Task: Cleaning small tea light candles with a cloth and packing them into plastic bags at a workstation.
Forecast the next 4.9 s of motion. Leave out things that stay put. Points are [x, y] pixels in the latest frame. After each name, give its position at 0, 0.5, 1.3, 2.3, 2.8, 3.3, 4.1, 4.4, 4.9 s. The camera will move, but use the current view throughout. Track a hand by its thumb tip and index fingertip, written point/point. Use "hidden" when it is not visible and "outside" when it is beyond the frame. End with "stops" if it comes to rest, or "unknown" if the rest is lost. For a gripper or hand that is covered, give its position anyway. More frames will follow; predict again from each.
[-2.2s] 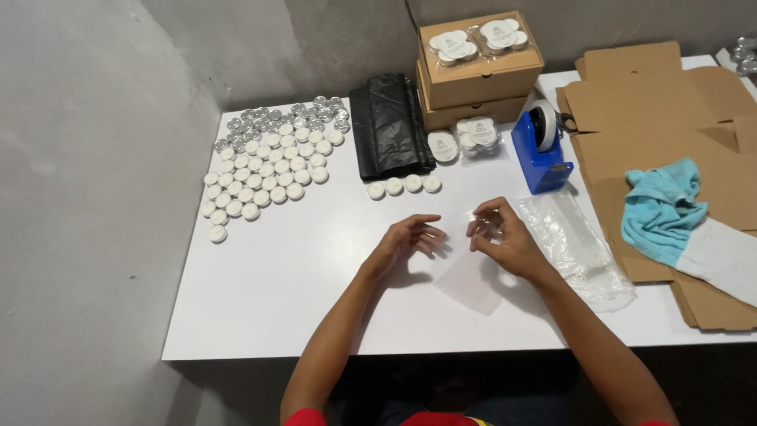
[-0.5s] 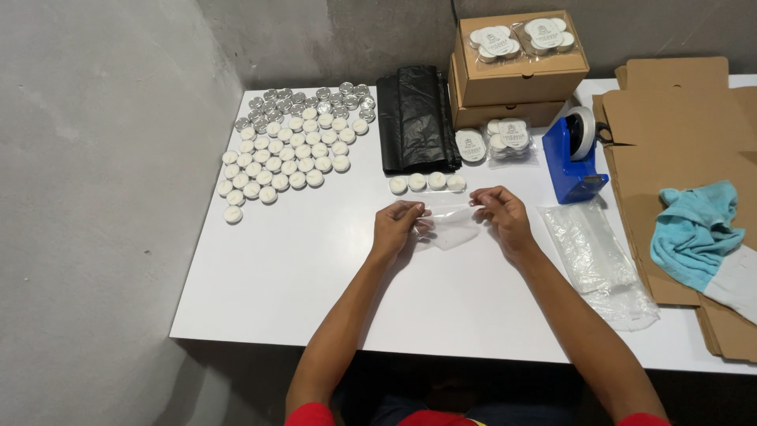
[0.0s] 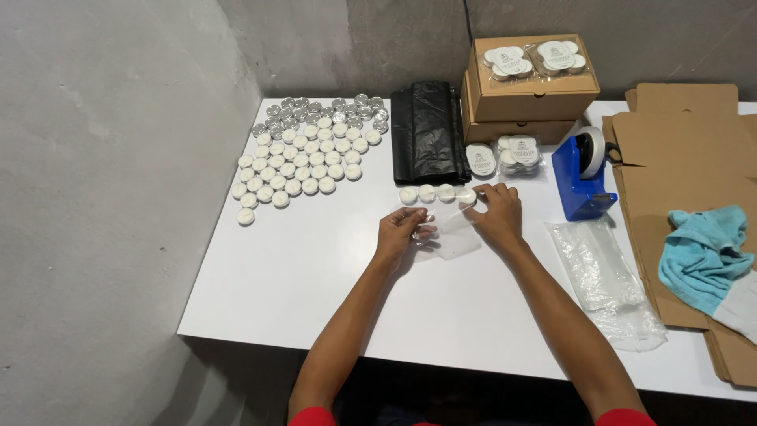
small clear plastic bag: [442, 222] [437, 216] [451, 231] [435, 204] [443, 209] [448, 213] [445, 214] [445, 215] [449, 219]
white tea light candle: [466, 196] [469, 194] [453, 227] [426, 222] [431, 229] stops
white tea light candle: [446, 193] [446, 193] [446, 193] [446, 193] [465, 183] [506, 183] [490, 188] [483, 195] [484, 197]
left hand: [426, 211]/[426, 212] [419, 207]/[421, 206] [434, 217]/[437, 210] [413, 207]/[426, 197] [421, 211]/[435, 204] [425, 216]/[434, 210] [424, 214]/[434, 208] [425, 213]/[434, 208] [430, 217]/[440, 212]
right hand: [464, 206]/[474, 195] [469, 209]/[466, 186] [465, 238]/[447, 214] [474, 192]/[470, 185] [458, 194]/[471, 181] [508, 200]/[507, 170] [492, 207]/[491, 177] [487, 211]/[484, 181] [489, 212]/[480, 185]

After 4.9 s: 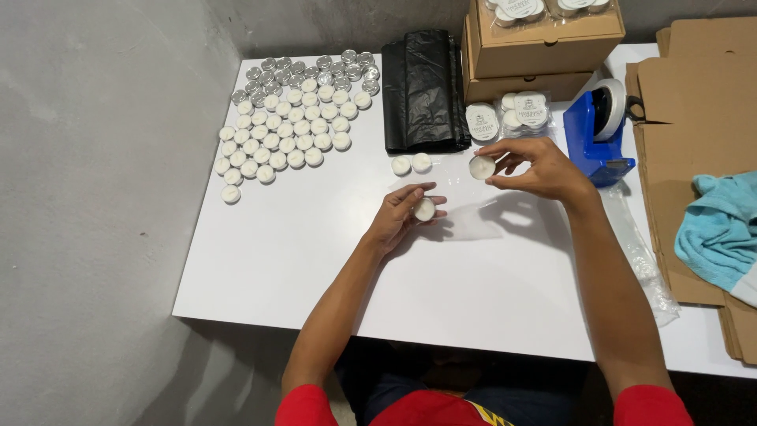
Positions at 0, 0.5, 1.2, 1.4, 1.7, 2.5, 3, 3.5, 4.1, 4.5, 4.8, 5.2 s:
small clear plastic bag: [444, 191] [449, 194] [453, 194] [450, 197] [448, 197] [398, 157] [420, 173] [439, 185] [442, 192] [433, 188] [372, 152] [354, 150]
white tea light candle: [423, 209] [428, 210] [432, 212] [436, 215] [434, 215] [389, 187] [406, 198] [415, 206] [424, 210] [418, 205] [365, 180] [354, 179]
white tea light candle: [481, 167] [460, 190] [434, 189] [426, 194] [425, 193] [370, 172] [395, 178] [408, 184] [417, 189] [407, 184] [347, 168] [334, 168]
white tea light candle: [421, 162] [421, 162] [421, 162] [421, 162] [421, 162] [431, 173] [460, 157] [468, 173] [444, 204] [437, 196] [376, 163] [362, 161]
left hand: [422, 190]/[435, 183] [426, 189]/[439, 180] [436, 203]/[445, 188] [439, 207]/[449, 192] [436, 203]/[448, 191] [356, 166]/[390, 158] [381, 169]/[418, 170] [395, 175]/[431, 180] [416, 190]/[438, 185] [409, 187]/[426, 177] [340, 162]/[362, 151] [319, 163]/[346, 150]
right hand: [487, 183]/[478, 153] [468, 208]/[456, 178] [468, 199]/[460, 193] [475, 196]/[455, 196] [471, 198]/[451, 195] [438, 188]/[442, 177] [458, 171]/[470, 152] [475, 186]/[471, 160] [466, 199]/[456, 190] [477, 170]/[467, 167] [447, 184]/[438, 167] [415, 191]/[407, 166]

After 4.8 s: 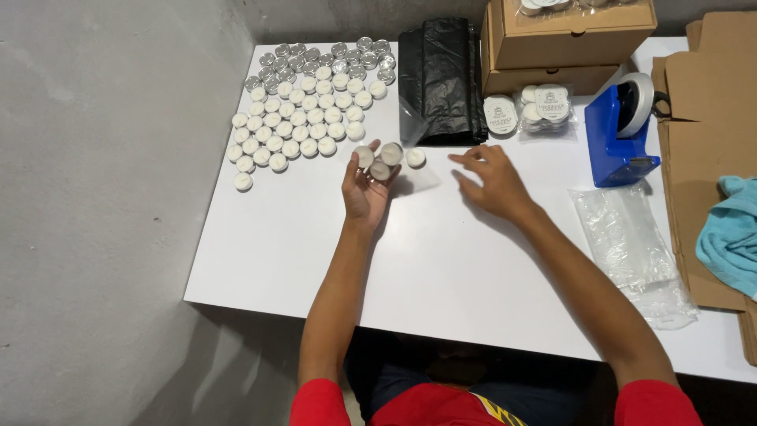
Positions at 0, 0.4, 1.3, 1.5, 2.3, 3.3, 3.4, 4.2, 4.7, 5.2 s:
small clear plastic bag: [388, 142] [370, 140] [442, 169] [447, 175] [443, 176] [478, 202] [479, 203] [478, 209] stops
white tea light candle: [380, 170] [368, 169] [420, 192] [429, 198] [436, 200] [466, 219] [467, 221] [465, 231] stops
white tea light candle: [363, 157] [351, 158] [411, 172] [421, 177] [420, 183] [466, 206] [468, 205] [464, 210] stops
white tea light candle: [392, 154] [378, 151] [439, 184] [448, 191] [453, 192] [488, 219] [490, 221] [488, 228] stops
white tea light candle: [415, 157] [415, 157] [479, 151] [462, 167] [440, 171] [490, 205] [493, 204] [489, 208] stops
left hand: [355, 152]/[378, 141] [334, 152]/[361, 140] [397, 169]/[432, 164] [412, 174]/[439, 171] [432, 179]/[439, 174] [456, 202]/[462, 182] [460, 202]/[472, 189] [461, 194]/[480, 180] stops
right hand: [463, 177]/[454, 160] [430, 183]/[423, 158] [487, 166]/[484, 137] [473, 177]/[464, 152] [518, 136]/[489, 120] [488, 178]/[477, 186] [490, 177]/[481, 186] [516, 137]/[522, 138] [509, 126]/[509, 127] [510, 116]/[513, 118]

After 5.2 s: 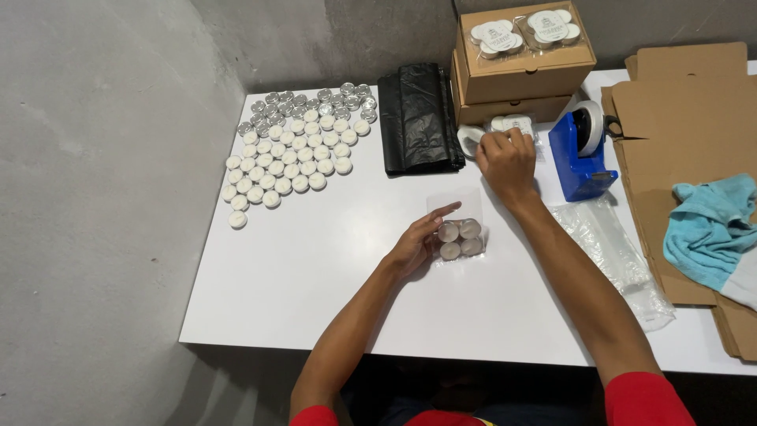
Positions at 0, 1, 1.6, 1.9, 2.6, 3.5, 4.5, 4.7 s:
white oval printed label: [472, 138] [503, 147] [461, 174] [458, 186] [463, 221] [460, 243] stops
left hand: [442, 218]/[458, 203] [446, 240]/[455, 216] [443, 225]/[459, 210] [442, 221]/[461, 209] [440, 216]/[457, 208] [440, 218]/[455, 209] [439, 216]/[455, 199] [437, 223]/[449, 205]
right hand: [482, 144]/[484, 146] [505, 147]/[484, 118] [467, 176]/[461, 148] [464, 180]/[455, 163] [456, 204]/[459, 204] [465, 225]/[459, 225] [456, 193]/[473, 198] [464, 219]/[468, 198]

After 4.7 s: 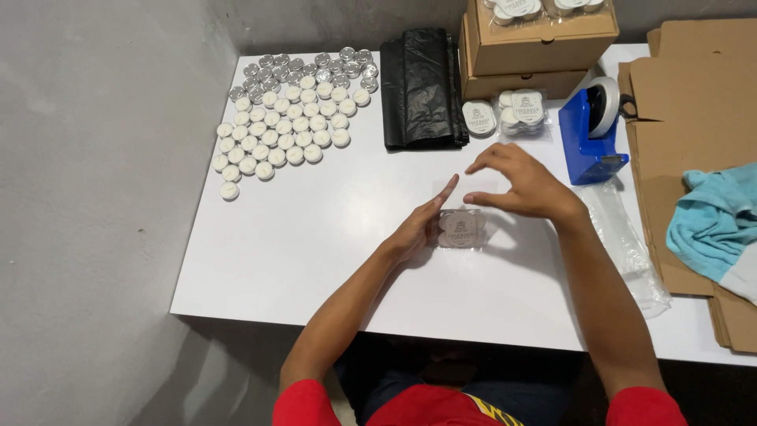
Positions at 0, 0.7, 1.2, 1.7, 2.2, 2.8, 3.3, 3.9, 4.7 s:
small clear plastic bag: [460, 220] [461, 217] [467, 207] [468, 201] [473, 211] [472, 216] stops
white oval printed label: [461, 228] [462, 224] [465, 214] hidden hidden hidden hidden [470, 214] hidden
left hand: [438, 202]/[452, 183] [449, 207]/[456, 183] [452, 201]/[460, 187] [447, 204]/[447, 193] [450, 217]/[446, 222] [443, 211]/[443, 223] [455, 223]/[460, 211] [468, 224]/[463, 209] [454, 228]/[455, 215]
right hand: [468, 200]/[473, 178] [475, 202]/[476, 200] [480, 196]/[476, 198] [489, 202]/[488, 194] [497, 204]/[500, 218] [476, 235]/[487, 211] [484, 228]/[485, 209] [482, 221]/[483, 200] [618, 150]/[616, 150]

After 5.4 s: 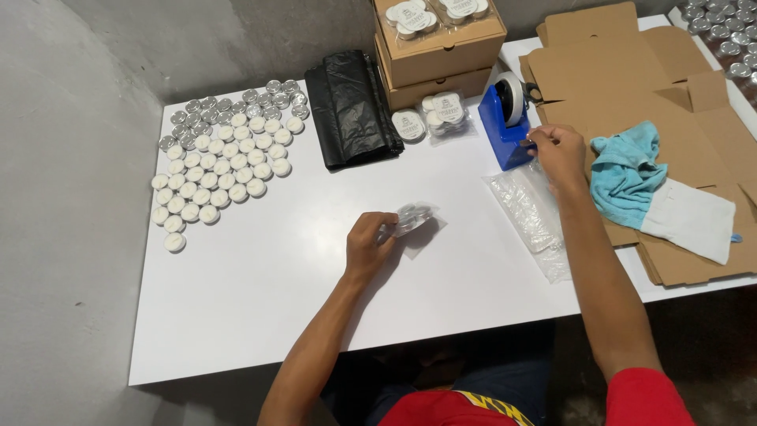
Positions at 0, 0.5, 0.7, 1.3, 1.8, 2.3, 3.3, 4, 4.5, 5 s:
small clear plastic bag: [410, 219] [409, 219] [409, 219] [412, 221] [427, 231] [425, 233] [416, 220] [446, 105] stops
white oval printed label: hidden hidden hidden hidden hidden hidden [415, 217] [446, 102] stops
left hand: [397, 230]/[394, 221] [394, 231]/[393, 221] [394, 230]/[393, 221] [396, 230]/[396, 225] [422, 243]/[421, 247] [421, 248]/[421, 249] [409, 232]/[397, 222] [384, 214]/[391, 213] stops
right hand: [531, 135]/[528, 135] [534, 151]/[532, 157] [533, 152]/[526, 156] [517, 162]/[511, 163] [431, 228]/[428, 223] [424, 236]/[420, 229] [430, 229]/[430, 209] [458, 108]/[469, 94] [429, 128]/[436, 105] [430, 130]/[437, 98]

